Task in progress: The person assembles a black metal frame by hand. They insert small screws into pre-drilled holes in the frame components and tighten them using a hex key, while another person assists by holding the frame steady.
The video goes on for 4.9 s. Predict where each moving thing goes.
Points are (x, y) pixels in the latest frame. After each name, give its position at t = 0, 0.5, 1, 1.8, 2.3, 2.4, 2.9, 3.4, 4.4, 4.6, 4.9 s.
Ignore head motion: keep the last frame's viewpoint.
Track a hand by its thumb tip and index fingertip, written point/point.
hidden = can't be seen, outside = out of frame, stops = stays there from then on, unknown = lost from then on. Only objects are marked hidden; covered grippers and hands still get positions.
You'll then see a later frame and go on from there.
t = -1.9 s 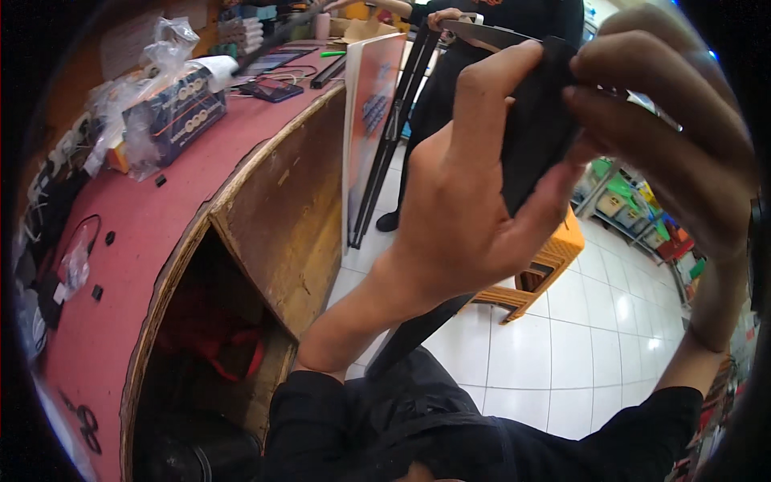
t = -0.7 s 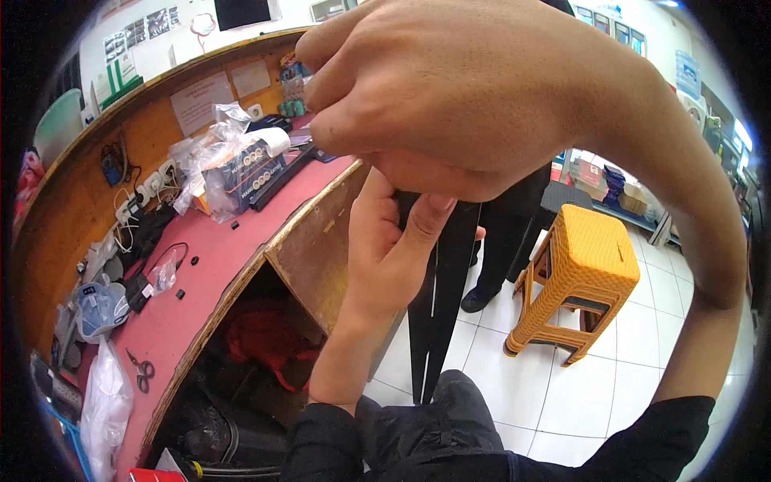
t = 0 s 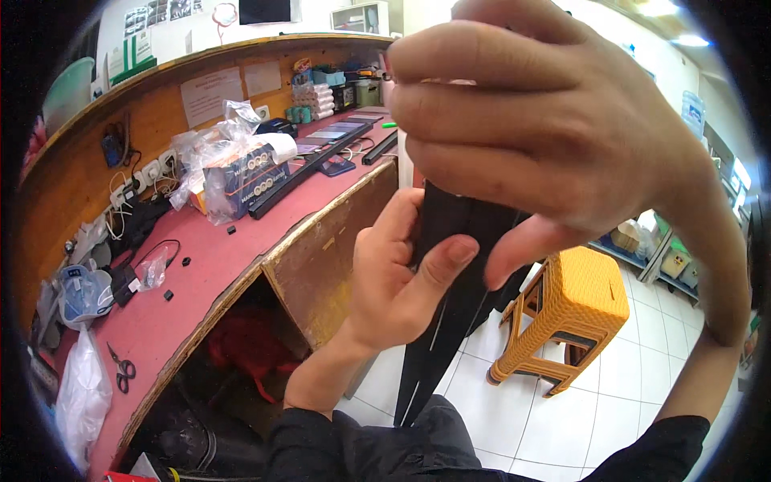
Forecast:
silver hex key: hidden (458, 181) (467, 195) (461, 195) (432, 196) (420, 193) (391, 151) (399, 132) (443, 198) (442, 191) (431, 188)
black metal frame: (455, 277) (446, 273) (424, 290) (435, 284) (421, 299) (415, 311) (407, 307) (428, 297) (433, 303) (425, 289) (424, 295)
left hand: (470, 239)/(458, 203) (460, 235)/(443, 198) (450, 221)/(440, 196) (453, 231)/(443, 192) (448, 247)/(439, 198) (444, 254)/(434, 201) (441, 262)/(428, 205) (439, 254)/(430, 199) (444, 253)/(437, 205) (442, 253)/(434, 200) (449, 253)/(440, 198)
right hand: (467, 168)/(460, 115) (512, 195)/(488, 130) (494, 311)/(438, 273) (494, 246)/(408, 156) (415, 252)/(395, 158) (399, 237)/(387, 158) (351, 147)/(348, 93) (388, 160)/(371, 114) (479, 234)/(392, 136) (468, 239)/(383, 175) (446, 244)/(405, 168)

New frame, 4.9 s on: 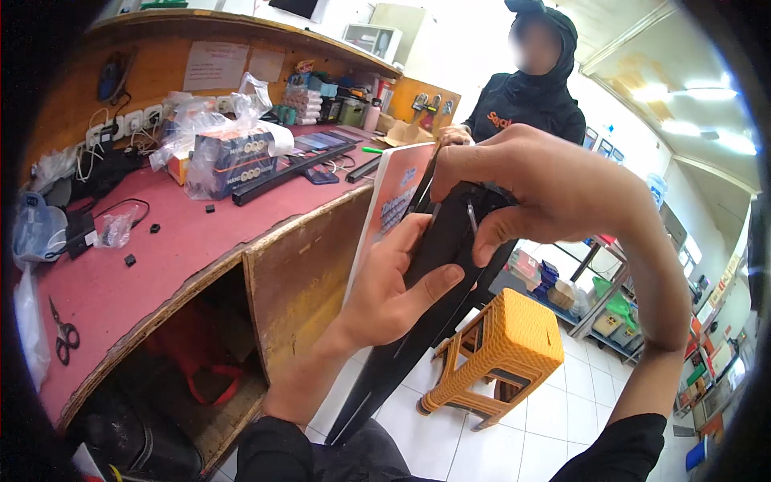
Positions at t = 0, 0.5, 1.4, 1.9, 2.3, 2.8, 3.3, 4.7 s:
silver hex key: (472, 218) (425, 201) (537, 205) (562, 240) (556, 221) (518, 213) (530, 284) (538, 211)
black metal frame: (429, 307) (416, 311) (424, 300) (427, 304) (428, 305) (434, 304) (435, 298) (438, 265)
left hand: (461, 274)/(455, 228) (445, 273)/(438, 217) (459, 262)/(445, 218) (469, 260)/(453, 228) (447, 232)/(456, 221) (471, 251)/(478, 230) (449, 236)/(469, 230) (443, 197)/(412, 186)
right hand: (476, 264)/(452, 197) (404, 207)/(424, 187) (521, 203)/(515, 174) (530, 257)/(542, 222) (529, 233)/(528, 213) (538, 226)/(542, 220) (539, 277)/(541, 259) (532, 221)/(551, 192)

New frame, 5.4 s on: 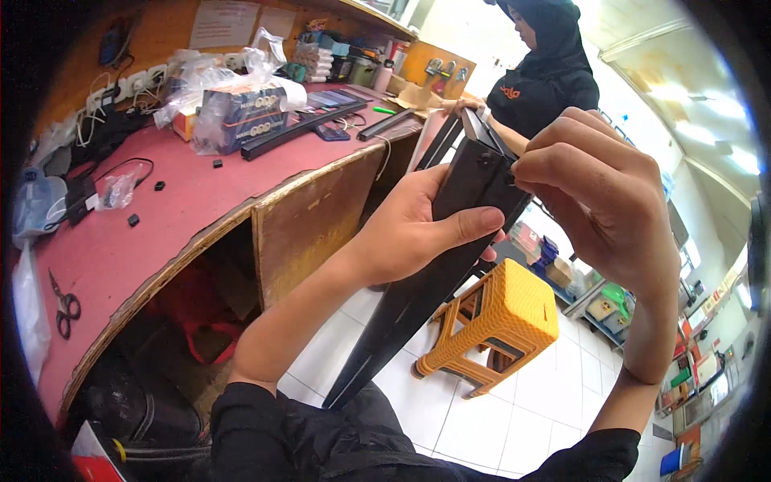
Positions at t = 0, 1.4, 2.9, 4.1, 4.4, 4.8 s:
silver hex key: (513, 176) (553, 190) (518, 165) (496, 175) (492, 167) (485, 190)
black metal frame: (434, 271) (449, 270) (438, 274) (435, 286) (431, 291) (426, 291)
left hand: (506, 217)/(498, 199) (504, 231)/(489, 195) (501, 225)/(484, 196) (498, 223)/(483, 187) stops
right hand: (528, 189)/(528, 177) (563, 187)/(554, 171) (529, 164)/(537, 148) (457, 175)/(512, 165) (476, 175)/(520, 207) (450, 205)/(493, 163)

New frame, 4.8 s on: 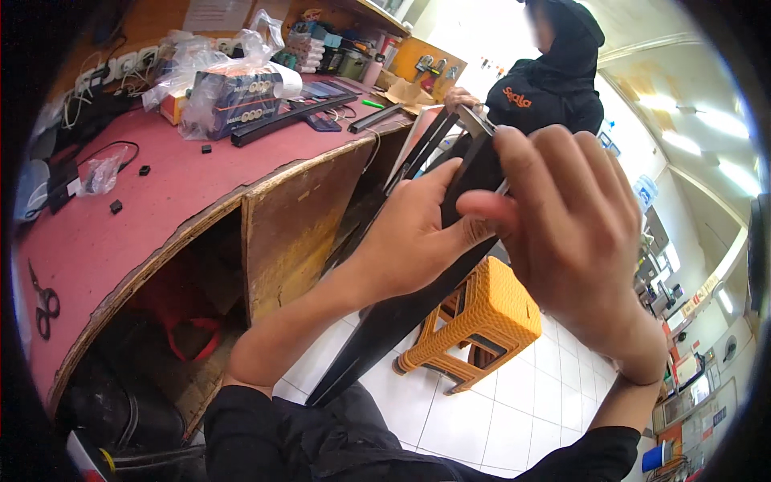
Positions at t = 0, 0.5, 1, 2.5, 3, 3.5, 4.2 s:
silver hex key: (504, 188) (488, 223) (542, 163) (526, 155) (516, 159) (512, 154) (515, 152)
left hand: (506, 218)/(485, 184) (512, 227)/(489, 197) (510, 226)/(489, 190) (511, 224)/(489, 192) (516, 217)/(490, 203) (512, 212)/(484, 202) (510, 214)/(480, 199)
right hand: (468, 200)/(513, 162) (507, 215)/(502, 178) (545, 182)/(553, 171) (556, 169)/(561, 158) (551, 169)/(553, 159) (534, 180)/(532, 178) (557, 170)/(542, 163)

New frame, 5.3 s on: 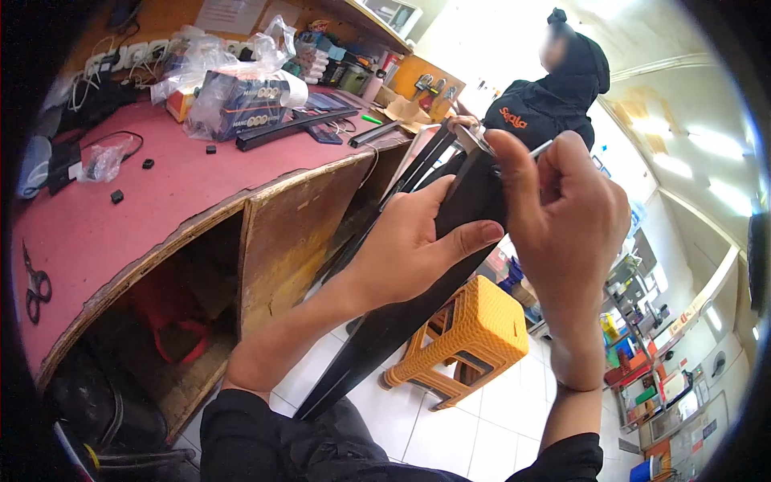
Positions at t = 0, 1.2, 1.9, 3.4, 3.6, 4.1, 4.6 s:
silver hex key: (540, 151) (482, 234) (473, 227) (505, 301) (498, 283) (499, 190) (500, 196)
black metal frame: (428, 295) (432, 305) (458, 292) (482, 259) (482, 259) (472, 266) (482, 269)
left hand: (503, 231)/(481, 214) (499, 247)/(487, 224) (488, 233)/(478, 199) (536, 301)/(509, 299) (495, 295)/(475, 286) (491, 201)/(482, 201) (492, 204)/(484, 202)
right hand: (501, 139)/(548, 185) (475, 249)/(496, 206) (495, 203)/(513, 162) (487, 317)/(510, 281) (495, 289)/(515, 261) (546, 214)/(539, 174) (547, 225)/(552, 186)

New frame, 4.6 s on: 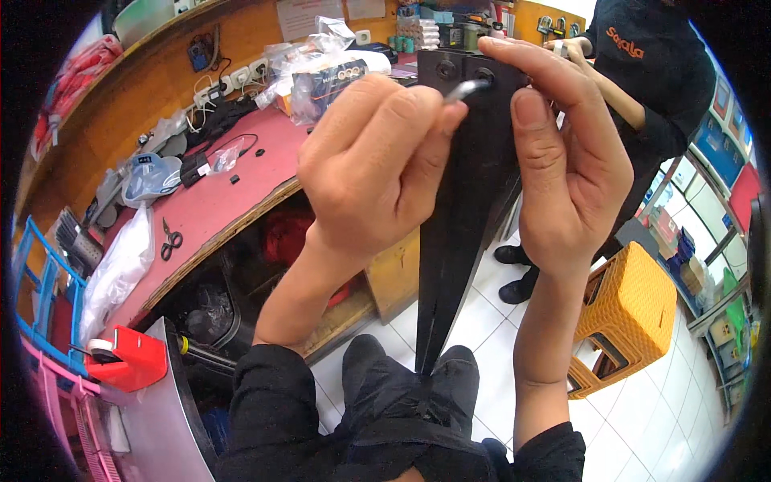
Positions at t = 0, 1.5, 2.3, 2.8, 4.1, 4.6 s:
silver hex key: (463, 90) (499, 90) (514, 98) (522, 103) (547, 132) (521, 136)
black metal frame: (464, 193) (490, 178) (463, 217) (483, 199) (487, 231) (480, 233)
left hand: (455, 104)/(432, 105) (513, 105)/(472, 148) (487, 97)/(469, 140) (477, 72)/(451, 86) (548, 190)/(537, 144) (529, 198)/(536, 144)
right hand: (531, 107)/(512, 45) (550, 106)/(525, 54) (476, 147)/(492, 58) (554, 138)/(523, 82) (575, 204)/(576, 154) (534, 206)/(463, 89)

